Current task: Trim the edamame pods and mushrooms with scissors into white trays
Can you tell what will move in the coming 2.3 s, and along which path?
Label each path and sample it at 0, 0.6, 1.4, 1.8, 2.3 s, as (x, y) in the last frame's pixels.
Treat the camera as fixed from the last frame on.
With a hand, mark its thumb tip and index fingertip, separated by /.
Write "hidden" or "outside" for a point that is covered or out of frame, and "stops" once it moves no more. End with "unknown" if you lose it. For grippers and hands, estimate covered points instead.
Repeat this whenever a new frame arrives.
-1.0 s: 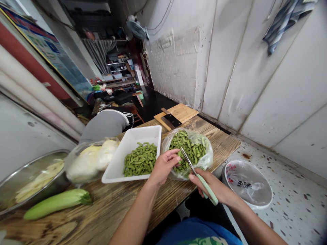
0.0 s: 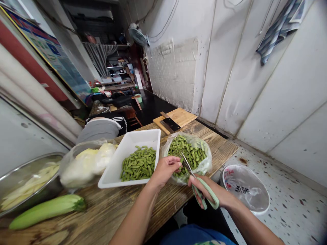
green edamame pod: (180, 161) (175, 157) (160, 154) hidden hidden
left hand: (185, 164)/(182, 161) (179, 156)/(174, 155) (163, 157)/(161, 155) (175, 172)/(177, 174) (179, 160)/(176, 159)

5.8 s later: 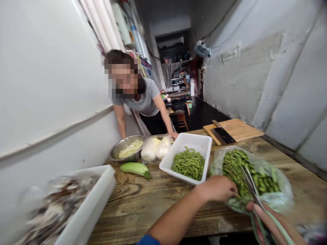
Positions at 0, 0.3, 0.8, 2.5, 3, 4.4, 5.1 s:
green-handled scissors: (260, 206) (258, 209) (251, 209) (254, 210) (254, 211) (263, 209) (258, 212)
left hand: (234, 195)/(234, 198) (231, 176)/(229, 176) (237, 180)/(231, 179) (237, 175)/(229, 173) (239, 179)/(233, 176) (223, 192)/(223, 199) (235, 183)/(228, 181)
right hand: (250, 203)/(245, 214) (249, 203)/(247, 215) (239, 202)/(243, 219) (243, 212)/(235, 203) (241, 206)/(239, 215) (257, 205)/(259, 225) (245, 207)/(246, 220)

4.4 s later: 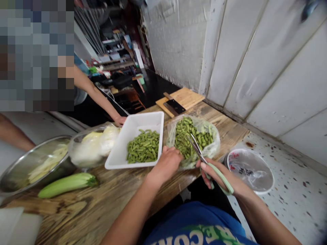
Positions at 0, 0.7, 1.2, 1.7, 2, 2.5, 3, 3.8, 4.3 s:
left hand: (180, 160)/(180, 166) (185, 151)/(180, 151) (186, 152)/(182, 148) (185, 149)/(181, 148) (189, 152)/(185, 151) (185, 151)/(179, 152) (184, 147)/(186, 146) (186, 146)/(186, 149) (177, 133)/(181, 137)
right hand: (201, 163)/(204, 174) (194, 168)/(197, 174) (195, 170)/(198, 174) (194, 172)/(197, 175) (195, 171)/(201, 175) (196, 171)/(201, 175) (191, 169)/(198, 175) (190, 165)/(200, 174) (202, 162)/(203, 173)

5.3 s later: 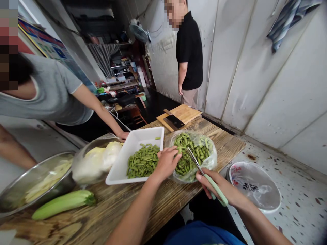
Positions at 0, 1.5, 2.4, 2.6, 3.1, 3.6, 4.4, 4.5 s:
green edamame pod: (180, 150) (183, 156) (163, 153) hidden hidden hidden hidden hidden
green edamame pod: hidden hidden hidden hidden (186, 154) (186, 159) (183, 160) (181, 160)
left hand: (180, 153)/(182, 155) (182, 154)/(180, 154) (165, 154)/(164, 153) (168, 151)/(168, 150) (186, 157)/(186, 154) (188, 162)/(187, 159) (188, 159)/(180, 162) (187, 159)/(179, 162)
right hand: (195, 174)/(201, 183) (191, 177)/(195, 184) (196, 172)/(200, 183) (202, 170)/(199, 180) (196, 175)/(203, 184) (192, 179)/(205, 186) (190, 177)/(199, 188) (189, 178)/(199, 188)

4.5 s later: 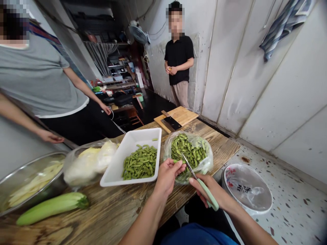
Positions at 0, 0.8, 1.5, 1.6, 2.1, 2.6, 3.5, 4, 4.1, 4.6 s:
green edamame pod: hidden (181, 153) (183, 160) (184, 159) (182, 158) (173, 156) hidden hidden hidden hidden
left hand: (185, 161)/(177, 164) (182, 156)/(184, 155) (186, 161)/(188, 166) (186, 161)/(187, 162) (185, 157)/(183, 157) (173, 157)/(173, 156) (179, 154)/(180, 153) (182, 155)/(181, 147) (184, 155)/(181, 145) (186, 157)/(184, 156)
right hand: (186, 179)/(195, 189) (194, 176)/(200, 187) (188, 179)/(199, 187) (189, 180)/(200, 186) (190, 177)/(197, 189) (189, 177)/(195, 187) (194, 177)/(195, 186) (192, 176)/(197, 186) stops

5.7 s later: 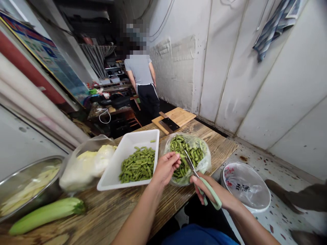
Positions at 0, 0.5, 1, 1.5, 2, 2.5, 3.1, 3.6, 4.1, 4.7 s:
green-handled scissors: (197, 177) (196, 177) (201, 173) (204, 174) (198, 178) (198, 178) (198, 177) (196, 177) (200, 175) (201, 177)
left hand: (183, 154)/(179, 155) (185, 159)/(179, 161) (177, 159)/(175, 157) (183, 161)/(186, 160) (186, 162)/(183, 161) (187, 164)/(184, 165) (184, 155)/(175, 160) (186, 158)/(176, 165) (151, 154)/(149, 152) (177, 154)/(179, 155)
right hand: (191, 176)/(195, 188) (187, 177)/(195, 187) (199, 172)/(196, 181) (202, 174)/(196, 182) (191, 180)/(195, 185) (189, 182)/(200, 188) (191, 178)/(194, 187) (189, 177)/(193, 188) (195, 177)/(196, 187) (193, 176)/(197, 186)

